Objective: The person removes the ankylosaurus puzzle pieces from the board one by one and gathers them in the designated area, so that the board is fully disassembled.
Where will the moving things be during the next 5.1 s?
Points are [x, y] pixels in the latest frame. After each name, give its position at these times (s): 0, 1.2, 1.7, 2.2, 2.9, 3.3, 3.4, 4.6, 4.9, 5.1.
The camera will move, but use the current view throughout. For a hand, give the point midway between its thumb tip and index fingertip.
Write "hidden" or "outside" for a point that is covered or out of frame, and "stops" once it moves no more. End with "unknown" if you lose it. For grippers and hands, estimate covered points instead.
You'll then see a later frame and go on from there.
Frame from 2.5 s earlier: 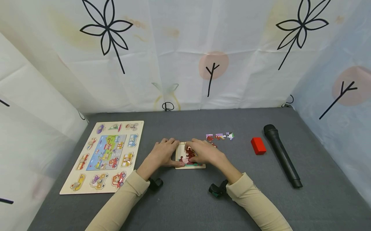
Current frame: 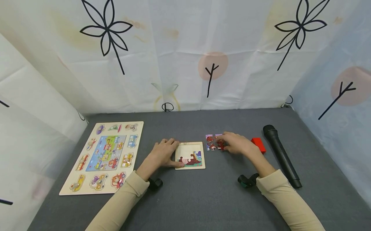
right hand: [219, 147] [220, 147] [215, 148] [204, 153] [196, 159] stops

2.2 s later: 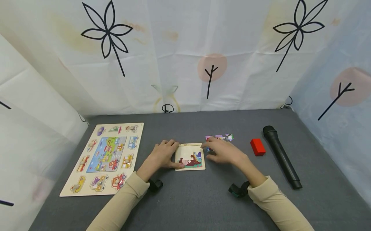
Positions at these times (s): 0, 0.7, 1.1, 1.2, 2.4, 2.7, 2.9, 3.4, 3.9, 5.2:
blue and purple jigsaw piece: [198, 156] [198, 156] [198, 156] [198, 156] [198, 155] [198, 155] [198, 155] [198, 154] [200, 154] [230, 144]
right hand: [204, 153] [196, 160] [195, 160] [195, 160] [194, 160] [194, 160] [195, 160] [195, 159] [197, 158] [228, 148]

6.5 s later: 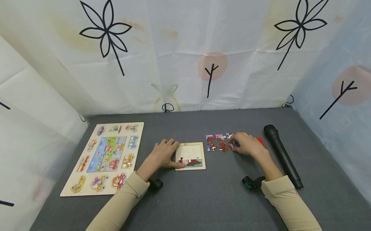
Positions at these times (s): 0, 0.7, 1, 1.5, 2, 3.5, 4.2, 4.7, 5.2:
teal, red and pink jigsaw corner piece: [182, 162] [182, 162] [182, 162] [182, 162] [181, 163] [182, 163] [187, 160] [200, 155] [211, 156]
right hand: [230, 147] [213, 148] [197, 153] [179, 166] [180, 168] [179, 168] [186, 163] [198, 159] [208, 159]

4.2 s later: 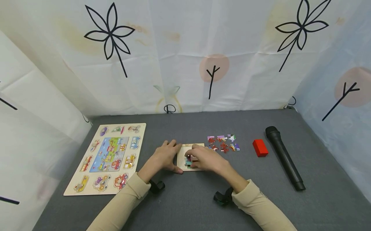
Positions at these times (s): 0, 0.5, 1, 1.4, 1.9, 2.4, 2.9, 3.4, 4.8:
teal, red and pink jigsaw corner piece: [188, 161] [201, 156] [212, 157] stops
right hand: [187, 164] [199, 159] [210, 160] [211, 161] [211, 161] [206, 161] [195, 163] [188, 165] [189, 167]

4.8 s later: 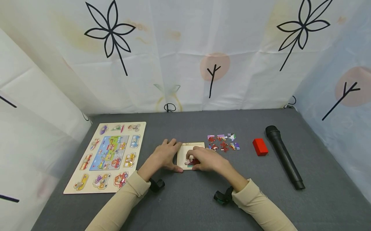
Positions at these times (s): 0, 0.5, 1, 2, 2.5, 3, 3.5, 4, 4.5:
dark red jigsaw piece with teal edge: [191, 162] [191, 162] [193, 162] [219, 155] [224, 156] [225, 155] stops
right hand: [189, 166] [189, 166] [190, 165] [214, 159] [220, 158] [223, 158] [223, 158] [221, 157] [207, 159]

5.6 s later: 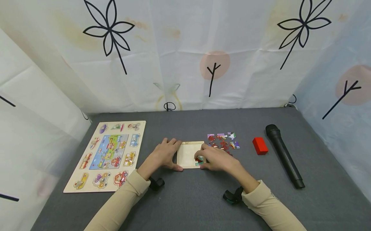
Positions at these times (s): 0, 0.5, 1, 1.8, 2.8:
teal and red jigsaw corner piece: [199, 161] [199, 161] [199, 161] [224, 153] [237, 154]
right hand: [197, 165] [197, 165] [198, 165] [221, 156] [235, 157]

